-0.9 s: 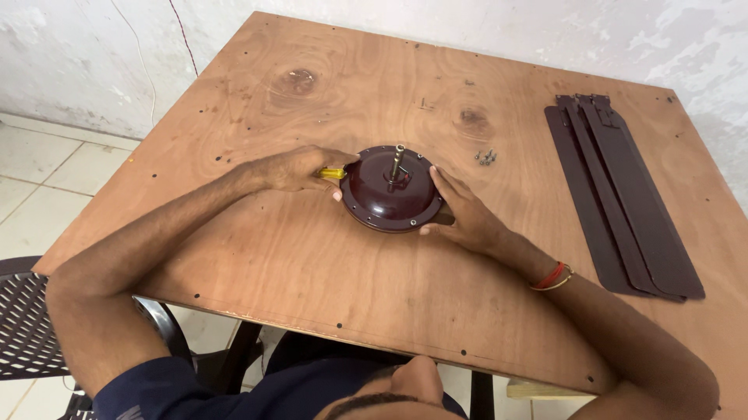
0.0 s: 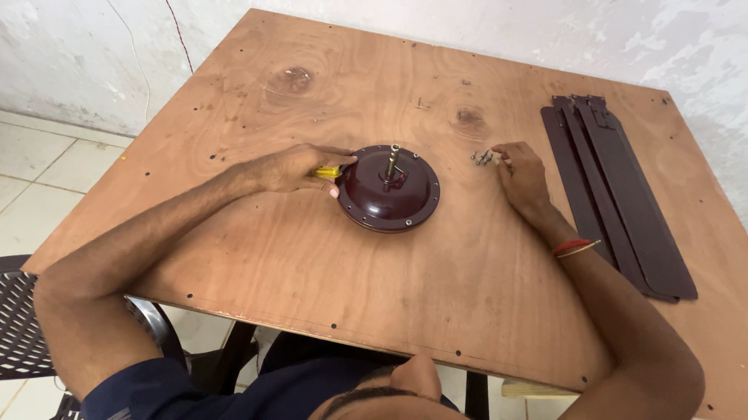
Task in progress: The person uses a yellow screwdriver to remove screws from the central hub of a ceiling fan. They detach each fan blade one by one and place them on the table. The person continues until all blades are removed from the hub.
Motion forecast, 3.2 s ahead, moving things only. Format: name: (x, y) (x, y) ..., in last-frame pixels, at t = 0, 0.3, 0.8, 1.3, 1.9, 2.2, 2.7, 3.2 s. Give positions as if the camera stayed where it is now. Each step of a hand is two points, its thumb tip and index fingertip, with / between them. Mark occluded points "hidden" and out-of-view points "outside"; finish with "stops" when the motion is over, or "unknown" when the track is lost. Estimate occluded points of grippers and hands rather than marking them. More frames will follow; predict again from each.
small metal screw: (496, 156) (496, 156) (496, 156) (496, 156) (495, 155) (495, 156) (513, 147) (516, 145)
right hand: (498, 160)/(495, 149) (497, 160)/(493, 150) (496, 157)/(494, 150) (496, 157)/(493, 151) (496, 159)/(493, 150) (496, 158)/(493, 150) (513, 149)/(518, 135) (514, 149)/(522, 134)

